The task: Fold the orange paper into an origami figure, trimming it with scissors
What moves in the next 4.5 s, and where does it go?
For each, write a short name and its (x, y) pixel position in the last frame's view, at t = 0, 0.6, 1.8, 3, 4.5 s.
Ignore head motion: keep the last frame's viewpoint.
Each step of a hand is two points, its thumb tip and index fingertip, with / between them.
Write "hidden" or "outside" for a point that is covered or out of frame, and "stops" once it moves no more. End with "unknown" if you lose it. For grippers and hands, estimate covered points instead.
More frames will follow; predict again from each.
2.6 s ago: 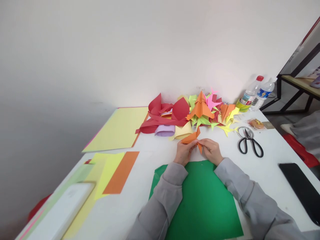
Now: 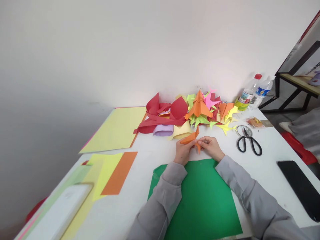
right hand: (197, 142)/(198, 143) (197, 143)/(199, 145) (197, 144)/(200, 148) (197, 144)/(201, 150) (196, 144)/(198, 152)

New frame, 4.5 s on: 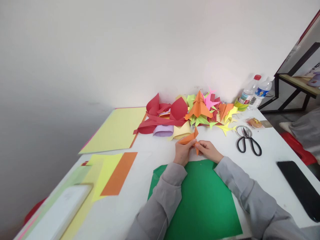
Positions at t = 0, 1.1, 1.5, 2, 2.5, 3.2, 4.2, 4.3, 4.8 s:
small folded orange paper figure: (192, 138) (194, 139) (196, 141) (196, 142) (198, 142) (193, 137) stops
left hand: (195, 140)/(192, 140) (197, 142)/(193, 141) (199, 144)/(197, 142) (200, 144)/(198, 143) (201, 145)/(199, 143) (197, 141)/(194, 139) (197, 141)/(194, 141) (197, 141)/(194, 141) (190, 135)/(192, 139)
right hand: (195, 145)/(198, 152) (197, 143)/(199, 151) (201, 138)/(201, 143) (199, 139)/(201, 144) (202, 137)/(203, 145) (196, 142)/(199, 146) (195, 144)/(198, 152) (196, 144)/(198, 152) (197, 143)/(199, 150)

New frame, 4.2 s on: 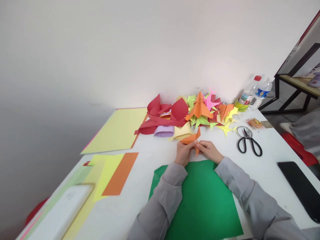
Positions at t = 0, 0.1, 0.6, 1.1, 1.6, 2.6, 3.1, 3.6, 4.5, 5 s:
small folded orange paper figure: (194, 138) (194, 139) (195, 140) (196, 137) (195, 136) (196, 141) (198, 140) (200, 138) (198, 136) (197, 137)
left hand: (197, 141)/(195, 142) (198, 141)/(195, 142) (190, 136)/(192, 139) (188, 135)/(189, 136) (194, 139)/(185, 131) (202, 147)/(200, 142) (202, 148)/(202, 145) (204, 149)/(202, 145) (199, 143)/(189, 129) (199, 144)/(196, 141)
right hand: (196, 145)/(198, 152) (196, 144)/(198, 152) (198, 143)/(199, 151) (200, 141)/(201, 148) (199, 141)/(199, 147) (201, 139)/(205, 149) (199, 142)/(204, 147) (200, 140)/(206, 146) (203, 137)/(205, 143) (202, 141)/(201, 142)

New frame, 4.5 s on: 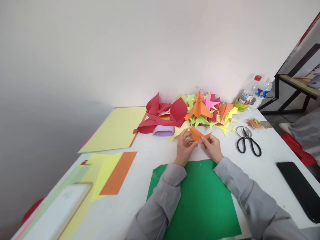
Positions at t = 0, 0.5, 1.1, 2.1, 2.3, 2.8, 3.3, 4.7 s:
left hand: (198, 142)/(188, 129) (198, 144)/(195, 141) (200, 144)/(194, 143) (196, 139)/(194, 143) (196, 141)/(194, 142) (195, 145)/(193, 141) (195, 142)/(193, 141) (197, 143)/(198, 139)
right hand: (202, 137)/(204, 142) (201, 141)/(200, 141) (200, 143)/(198, 142) (200, 142)/(198, 139) (201, 142)/(198, 139) (200, 142)/(198, 139) (200, 143)/(197, 138) (201, 142)/(201, 140)

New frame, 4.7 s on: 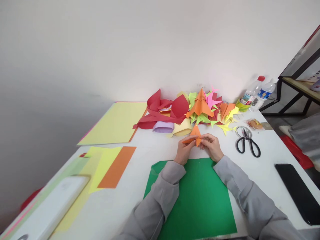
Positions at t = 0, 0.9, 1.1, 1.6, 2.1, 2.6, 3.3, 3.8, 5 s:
left hand: (196, 141)/(198, 138) (196, 141)/(198, 138) (196, 140)/(198, 138) (196, 141)/(198, 138) (197, 141)/(198, 139) (197, 139)/(198, 138) (196, 139)/(195, 131) (195, 138)/(195, 137) (194, 137)/(193, 139)

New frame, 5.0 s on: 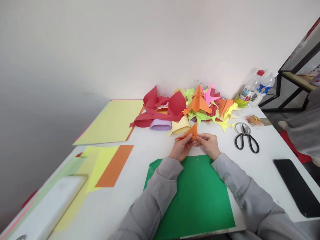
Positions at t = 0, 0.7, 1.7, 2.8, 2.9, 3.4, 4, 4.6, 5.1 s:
right hand: (196, 137)/(196, 138) (195, 138)/(196, 142) (195, 139)/(196, 143) (195, 138)/(194, 144) (196, 138)/(194, 144) (196, 138)/(194, 142) stops

